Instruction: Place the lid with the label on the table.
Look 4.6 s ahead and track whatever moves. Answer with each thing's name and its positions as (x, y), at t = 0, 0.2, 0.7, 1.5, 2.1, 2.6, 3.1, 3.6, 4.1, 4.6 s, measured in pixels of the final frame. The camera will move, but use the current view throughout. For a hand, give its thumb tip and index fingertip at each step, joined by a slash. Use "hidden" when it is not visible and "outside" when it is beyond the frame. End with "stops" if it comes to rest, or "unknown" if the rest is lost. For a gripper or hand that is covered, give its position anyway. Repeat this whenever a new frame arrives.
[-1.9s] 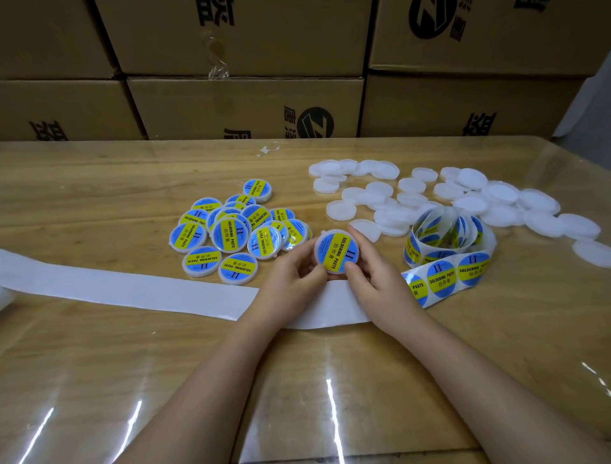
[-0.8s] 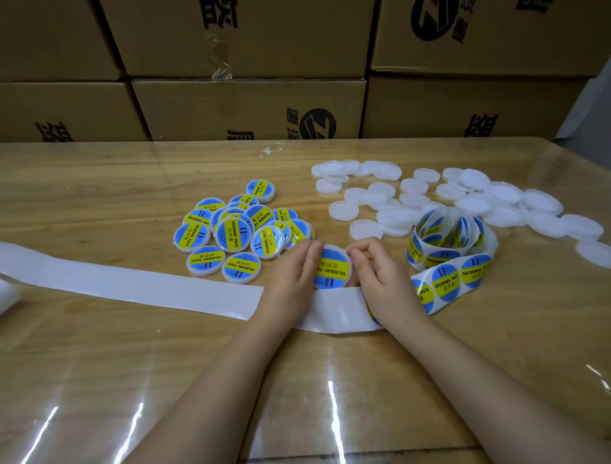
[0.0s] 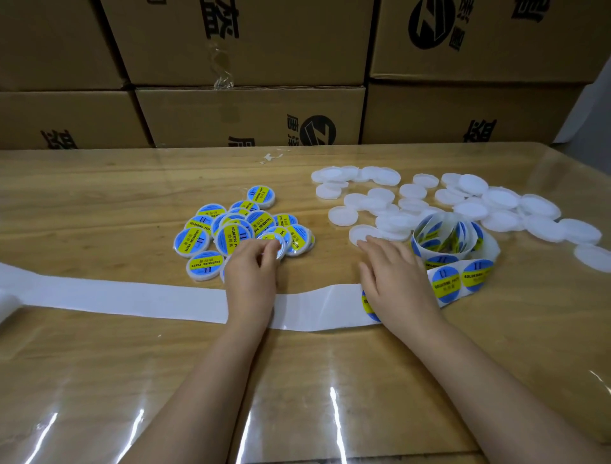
white round lid with label: (250, 260) (238, 268) stops
white round lid: (364, 235) (364, 235) (372, 240) (339, 256) (333, 246) (331, 249) (317, 246) (323, 251) (331, 257) (324, 257)
round blue and yellow label: (369, 305) (369, 305) (363, 313) (355, 297) (355, 297) (355, 297) (344, 293) (325, 303) (322, 313) (326, 309)
left hand: (272, 241)/(283, 254) (349, 272)/(347, 276) (345, 295)/(354, 282) (335, 267)/(331, 239) (320, 252)/(322, 253) (320, 253)/(314, 260) (309, 249)/(298, 261) (318, 252)/(305, 257) (324, 261)/(313, 268) (320, 258)/(309, 265)
right hand: (364, 260)/(359, 236) (358, 261)/(359, 234) (373, 262)/(375, 253) (354, 260)/(348, 264) (345, 260)/(352, 233) (350, 261)/(348, 239) (357, 276)/(338, 260) (340, 287)/(322, 275) (326, 295)/(310, 292) (325, 290)/(317, 290)

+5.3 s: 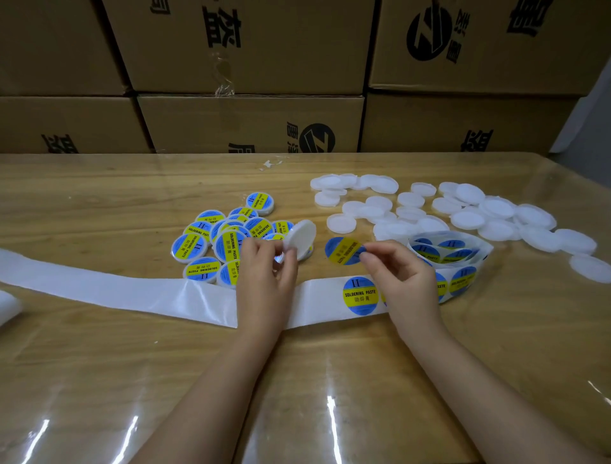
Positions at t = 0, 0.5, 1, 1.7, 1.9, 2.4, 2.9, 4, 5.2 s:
white round lid: (300, 239) (333, 255) (339, 257) (341, 258) (347, 258) (327, 248) (327, 249) (336, 262) (328, 262)
round blue and yellow label: (344, 251) (348, 250) (343, 255) (343, 258) (351, 258) (328, 248) (327, 249) (337, 261) (328, 262)
left hand: (288, 249)/(289, 252) (322, 260)/(335, 258) (329, 264)/(341, 260) (331, 267)/(341, 265) (339, 272)/(345, 275) (315, 251)/(324, 257) (311, 251)/(318, 261) (324, 257)/(335, 271) (307, 248)/(329, 251)
right hand: (362, 255)/(360, 248) (364, 250)/(363, 244) (359, 253)/(358, 247) (357, 258)/(357, 253) (357, 259)/(362, 252) (363, 253)/(350, 234) (364, 257)/(343, 251) (343, 267)/(323, 250) (363, 256)/(341, 243)

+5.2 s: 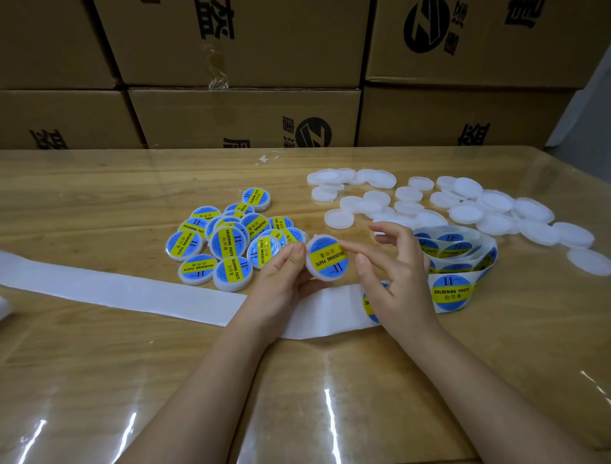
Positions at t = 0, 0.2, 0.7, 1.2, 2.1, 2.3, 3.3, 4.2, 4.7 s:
white round lid with label: (232, 273) (232, 273) (232, 273) (232, 273) (232, 273) (232, 273) (232, 273) (212, 280) (217, 278)
white round lid: (327, 258) (315, 247) (317, 251) (329, 260) (312, 250) (322, 261) (261, 246) (242, 241) (243, 242)
white round lid: (339, 219) (339, 219) (339, 219) (339, 219) (339, 219) (339, 219) (339, 219) (339, 219) (352, 214)
round blue and yellow label: (327, 258) (316, 247) (318, 251) (329, 260) (312, 250) (322, 261) (261, 245) (242, 240) (243, 242)
round blue and yellow label: (370, 304) (370, 304) (370, 304) (370, 304) (370, 304) (370, 304) (370, 304) (363, 294) hidden
left hand: (305, 244)/(328, 247) (291, 236)/(315, 236) (296, 239)/(319, 242) (309, 246)/(328, 255) (291, 235)/(315, 241) (298, 240)/(326, 246) (264, 253)/(248, 228) (268, 262)/(267, 246) (340, 223)/(348, 201)
right hand: (362, 251)/(340, 239) (358, 256)/(338, 251) (357, 256)/(336, 251) (339, 265)/(315, 251) (348, 263)/(323, 258) (354, 256)/(332, 244) (376, 256)/(359, 247) (365, 273)/(342, 271) (355, 293)/(340, 290)

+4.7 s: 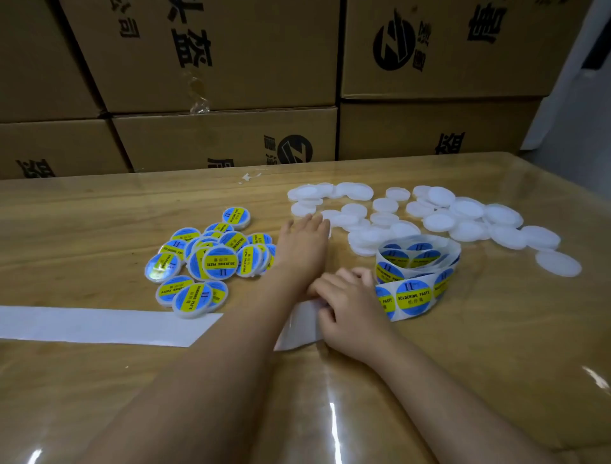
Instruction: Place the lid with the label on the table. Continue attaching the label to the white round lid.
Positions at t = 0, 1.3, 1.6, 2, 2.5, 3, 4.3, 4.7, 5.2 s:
white round lid: (323, 230) (311, 266) (293, 267) (289, 268) (301, 275) (302, 275) (314, 264) (317, 266) (302, 256)
coiled strip of blue and yellow labels: (416, 273) (418, 272) (411, 269) (408, 274) (406, 278) (406, 280) (412, 282) stops
round blue and yellow label: hidden (338, 311) (322, 307) (306, 312) (295, 319) (306, 302) (321, 262) (324, 265) (309, 254)
left hand: (315, 238)/(324, 216) (307, 265)/(307, 278) (293, 263)/(277, 275) (292, 267)/(276, 274) (300, 287)/(293, 287) (300, 281)/(291, 290) (309, 273)/(316, 270) (314, 276)/(319, 271) (291, 262)/(306, 268)
right hand: (326, 306)/(313, 304) (352, 260)/(339, 245) (338, 274)/(330, 261) (325, 299)/(304, 282) (310, 307)/(282, 299) (314, 282)/(312, 280) (337, 261)/(338, 256) (332, 263)/(342, 258) (340, 260)/(328, 238)

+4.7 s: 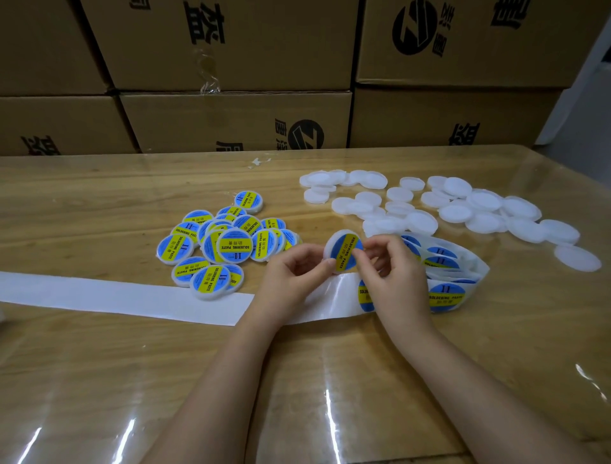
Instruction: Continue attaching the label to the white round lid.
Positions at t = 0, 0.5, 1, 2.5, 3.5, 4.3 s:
white round lid: (343, 251) (330, 239) (331, 247) (332, 271) (332, 260) (302, 242)
round blue and yellow label: (346, 251) (332, 238) (332, 245) (332, 271) (333, 261) (303, 242)
left hand: (334, 261)/(341, 256) (313, 247)/(328, 253) (309, 242)/(320, 260) (315, 243)/(340, 252) (313, 234)/(330, 251) (284, 227)/(305, 236)
right hand: (353, 249)/(363, 245) (364, 246)/(352, 223) (341, 262)/(324, 248) (349, 253)/(329, 238) (355, 249)/(339, 230) (350, 253)/(333, 232)

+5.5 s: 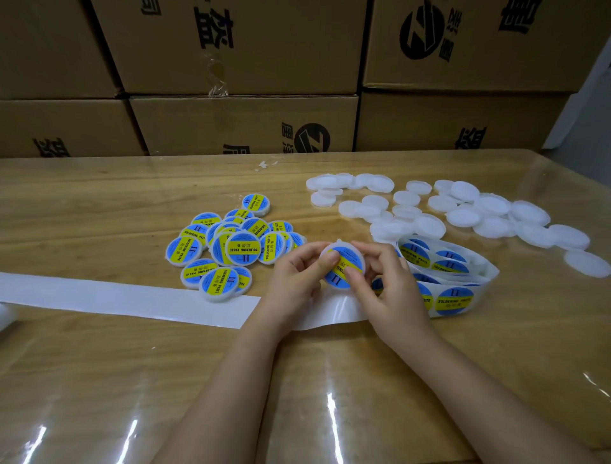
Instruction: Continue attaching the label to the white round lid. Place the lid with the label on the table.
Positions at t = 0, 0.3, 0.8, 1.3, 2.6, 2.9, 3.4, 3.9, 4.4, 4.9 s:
white round lid with label: (219, 283) (219, 283) (219, 283) (198, 292) (178, 303) stops
white round lid: (341, 265) (337, 261) (293, 246) (273, 250) (264, 248) stops
white round lid: (388, 230) (388, 230) (388, 230) (388, 230) (388, 230) (388, 230) (388, 230) (384, 232) (379, 234) (363, 243)
coiled strip of blue and yellow labels: (450, 275) (450, 275) (450, 275) (456, 274) (458, 252) (502, 247) (493, 250) (489, 255) stops
round blue and yellow label: (341, 265) (337, 262) (293, 246) (273, 249) (264, 248) stops
left hand: (336, 253)/(343, 252) (334, 246)/(342, 245) (284, 244)/(284, 227) (271, 270)/(271, 268) (329, 312)/(320, 303) (315, 306)/(315, 289) (335, 278)/(331, 283) (352, 276)/(342, 292) (341, 265)/(339, 283) (326, 250)/(341, 265)
right hand: (345, 268)/(350, 246) (341, 269)/(345, 245) (359, 262)/(350, 248) (362, 261)/(370, 244) (395, 251)/(416, 260) (450, 232)/(448, 246) (432, 252)/(417, 256) (389, 244)/(387, 223) (392, 227)/(391, 221) (381, 230)/(377, 224)

